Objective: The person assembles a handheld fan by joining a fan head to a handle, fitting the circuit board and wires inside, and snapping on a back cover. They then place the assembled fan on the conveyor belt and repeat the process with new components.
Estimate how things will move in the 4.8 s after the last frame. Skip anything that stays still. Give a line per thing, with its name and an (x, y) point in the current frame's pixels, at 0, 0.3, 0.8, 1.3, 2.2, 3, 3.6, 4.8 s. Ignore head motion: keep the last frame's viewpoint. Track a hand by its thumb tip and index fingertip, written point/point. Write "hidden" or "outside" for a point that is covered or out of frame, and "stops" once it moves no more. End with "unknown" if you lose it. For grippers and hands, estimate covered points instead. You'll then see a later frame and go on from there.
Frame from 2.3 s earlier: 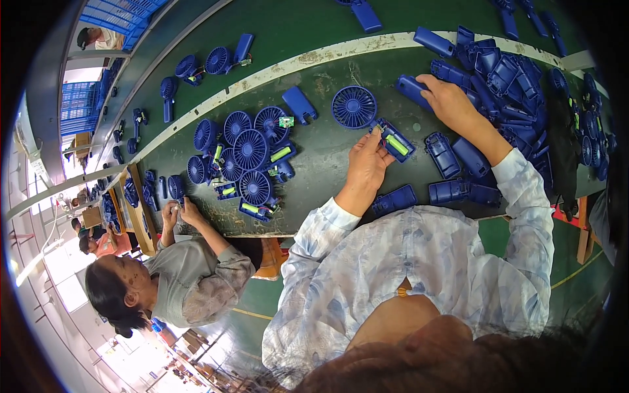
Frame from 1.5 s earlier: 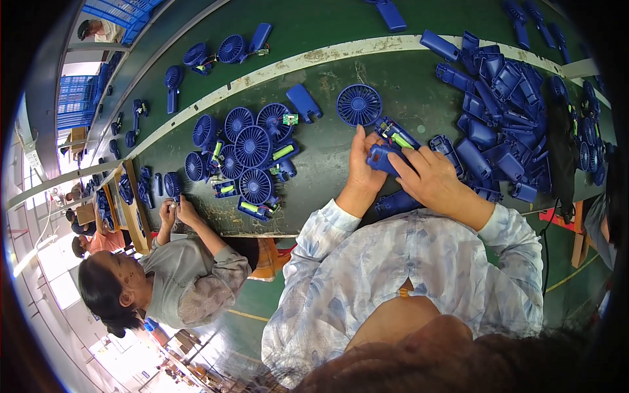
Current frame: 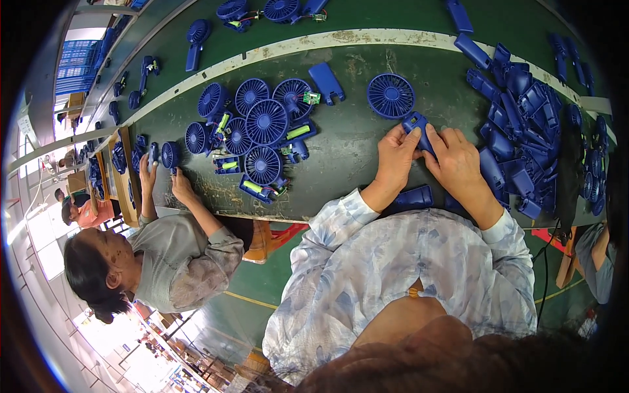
blue handle back cover: (420, 133) (419, 133) (427, 153) (420, 142) (429, 124) (418, 121) (421, 77) hidden
blue handheld fan: (405, 115) (405, 115) (419, 127) (410, 115) (426, 94) (414, 90) (419, 50) outside
round blue fan head: (281, 8) (281, 8) (281, 8) (281, 8) (281, 8) (281, 8) (281, 8) outside
blue fan with open handle: (234, 14) (234, 14) (234, 14) (234, 14) (234, 14) (234, 14) (234, 14) outside
left hand: (416, 130)/(421, 126) (416, 130)/(420, 126) (412, 144)/(417, 135) (420, 156)/(413, 112) (409, 126)/(414, 97) (416, 132)/(414, 98) (414, 98)/(404, 75) (341, 11)/(325, 4)
right hand: (429, 154)/(431, 128) (427, 157)/(428, 129) (428, 156)/(441, 145) (421, 139)/(424, 132) (432, 104)/(409, 109) (416, 132)/(415, 114) (419, 84)/(410, 82) (390, 9)/outside

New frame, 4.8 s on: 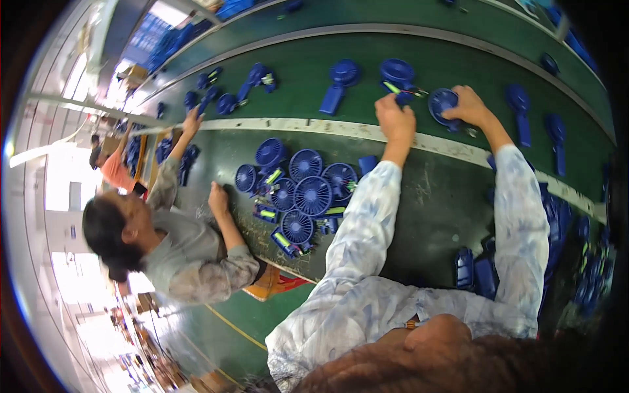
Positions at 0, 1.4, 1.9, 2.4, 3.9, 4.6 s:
round blue fan head: (444, 104) (488, 185) (489, 206) (483, 217) (465, 231) (430, 197)
blue handle with battery and circuit board: hidden (449, 235) (456, 268) (443, 244) (432, 261) (425, 253)
blue fan with open handle: (397, 82) (381, 186) (386, 191) stops
left hand: (409, 107)/(398, 96) (362, 219)/(357, 201) (442, 239)/(435, 198) (433, 252)/(441, 240) (439, 244)/(440, 246) (420, 220)/(432, 226)
right hand: (450, 115)/(455, 96) (494, 176)/(497, 139) (489, 200)/(495, 149) (483, 218)/(489, 171) (463, 235)/(463, 199) (454, 240)/(459, 226)

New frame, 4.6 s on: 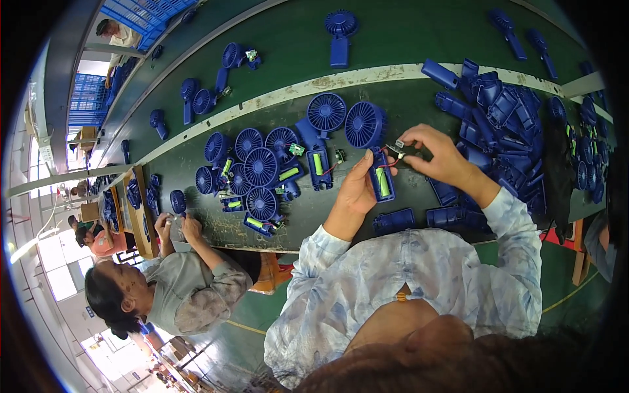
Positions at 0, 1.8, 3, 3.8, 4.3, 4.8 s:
round blue fan head: (365, 125) (379, 134) stops
blue handle with battery and circuit board: (381, 178) (399, 182) stops
left hand: (367, 151)/(383, 152) (386, 159)/(393, 160) (385, 157)/(393, 160) (389, 163)/(396, 161) stops
right hand: (410, 156)/(406, 139) (403, 164)/(396, 158) (408, 170)/(402, 165) (409, 175)/(407, 171) (410, 169)/(406, 168) (406, 168)/(405, 165)

